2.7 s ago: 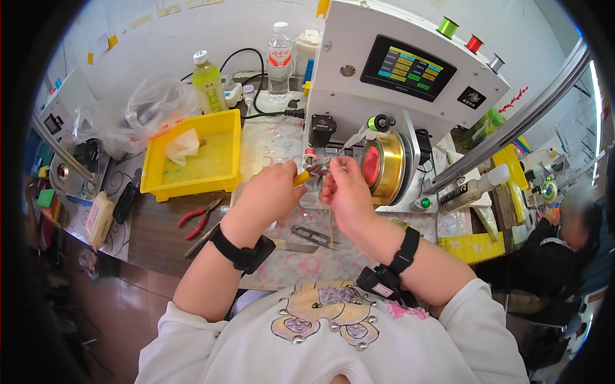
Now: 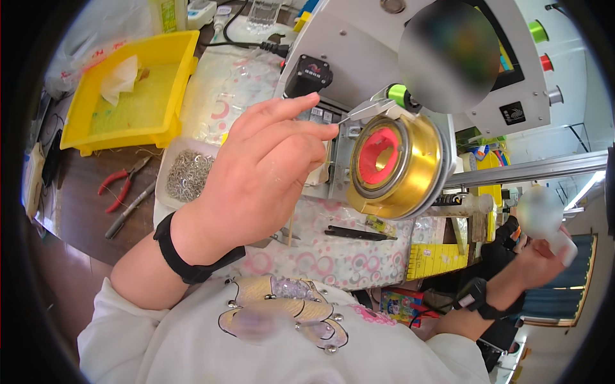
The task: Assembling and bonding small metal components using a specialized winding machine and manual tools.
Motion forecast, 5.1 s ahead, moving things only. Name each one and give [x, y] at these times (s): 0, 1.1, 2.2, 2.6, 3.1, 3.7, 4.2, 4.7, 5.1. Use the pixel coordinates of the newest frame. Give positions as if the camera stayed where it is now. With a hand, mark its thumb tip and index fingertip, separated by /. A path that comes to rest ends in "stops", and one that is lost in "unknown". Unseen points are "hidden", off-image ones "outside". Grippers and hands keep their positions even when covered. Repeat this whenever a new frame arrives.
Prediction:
white glue bottle with blue tip: [565, 248] [488, 159] [427, 200] [444, 201] [544, 230] hidden hidden hidden hidden
black utility knife: [357, 233] [357, 233] [357, 233] [357, 233] [357, 233] [357, 233] [436, 263] [438, 196] [420, 190]
left hand: [304, 157]/[313, 158] [314, 147]/[314, 148] [329, 147]/[325, 148] [317, 145]/[319, 146] [285, 145]/[290, 149] [289, 145]/[304, 147] [310, 152]/[313, 152] [304, 154]/[310, 152] [309, 156]/[311, 153]
right hand: [561, 242]/[560, 228] [524, 179]/[505, 125] [440, 227]/[448, 137] [458, 257]/[456, 165] [556, 226]/[557, 225] [429, 232]/[434, 222] [409, 255]/[424, 246] [443, 228]/[466, 210] [428, 219]/[448, 203]

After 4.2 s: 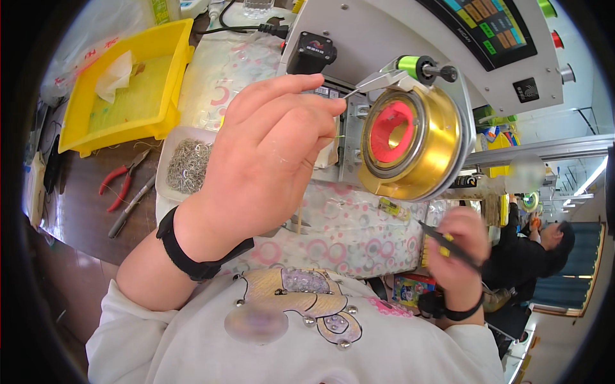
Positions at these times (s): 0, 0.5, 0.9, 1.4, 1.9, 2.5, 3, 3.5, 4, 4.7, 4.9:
black utility knife: [454, 249] [459, 173] [439, 166] [434, 160] [436, 164] [394, 244] [370, 231] [402, 230] stops
small metal hook wrapped in green thread: [332, 136] [342, 138] [342, 139] [343, 141] [343, 142] [340, 141] [339, 137] hidden hidden [482, 241] [483, 259]
left hand: [314, 130]/[317, 129] [307, 132]/[313, 130] [313, 135]/[315, 130] [314, 135]/[316, 128] [313, 134]/[316, 130] [314, 133]/[320, 131] [318, 130]/[326, 124] [363, 115]/[371, 108] [370, 119]/[380, 110] [464, 264]/[468, 244] [462, 273]/[468, 262]
right hand: [425, 241]/[441, 230] [464, 210]/[489, 189] [448, 200]/[470, 181] [442, 196]/[466, 178] [443, 204]/[466, 178] [407, 247]/[404, 238] [384, 239]/[379, 229] [419, 153]/[415, 139] [396, 139]/[383, 124] [485, 244]/[502, 250] [478, 256]/[500, 263]

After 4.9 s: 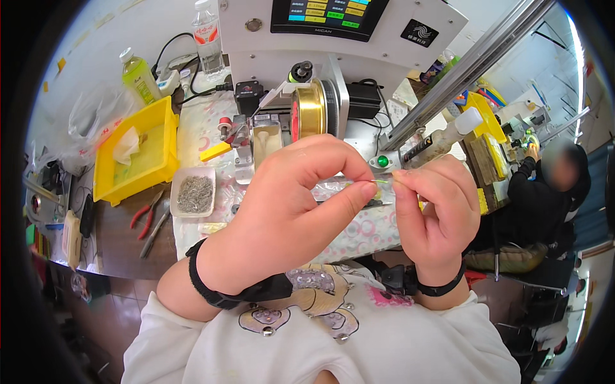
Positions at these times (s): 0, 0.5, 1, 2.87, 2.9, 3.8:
small metal hook wrapped in green thread: [382, 180] [366, 178] [347, 181] [331, 188] stops
left hand: [360, 197]/[361, 186] [333, 181]/[342, 173] [318, 186]/[326, 172] [304, 192]/[310, 175] [306, 192]/[310, 173] [312, 202]/[312, 193]
right hand: [393, 184]/[400, 177] [378, 185]/[379, 169] [357, 186]/[357, 173] [337, 197]/[336, 183] [337, 197]/[337, 183] [341, 192]/[334, 185]

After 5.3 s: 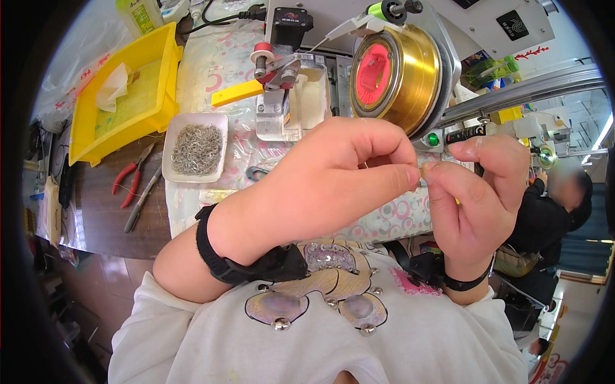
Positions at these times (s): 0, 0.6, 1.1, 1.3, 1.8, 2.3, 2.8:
left hand: [410, 185]/[406, 184] [407, 176]/[402, 189] [400, 168]/[395, 167] [405, 175]/[395, 175] [403, 160]/[398, 177] [399, 167]/[395, 167] [406, 179]/[400, 187]
right hand: [430, 182]/[434, 169] [430, 187]/[434, 177] [423, 169]/[429, 161] [422, 165]/[428, 157] [425, 170]/[429, 161] [421, 176]/[427, 165] [422, 173]/[432, 169]

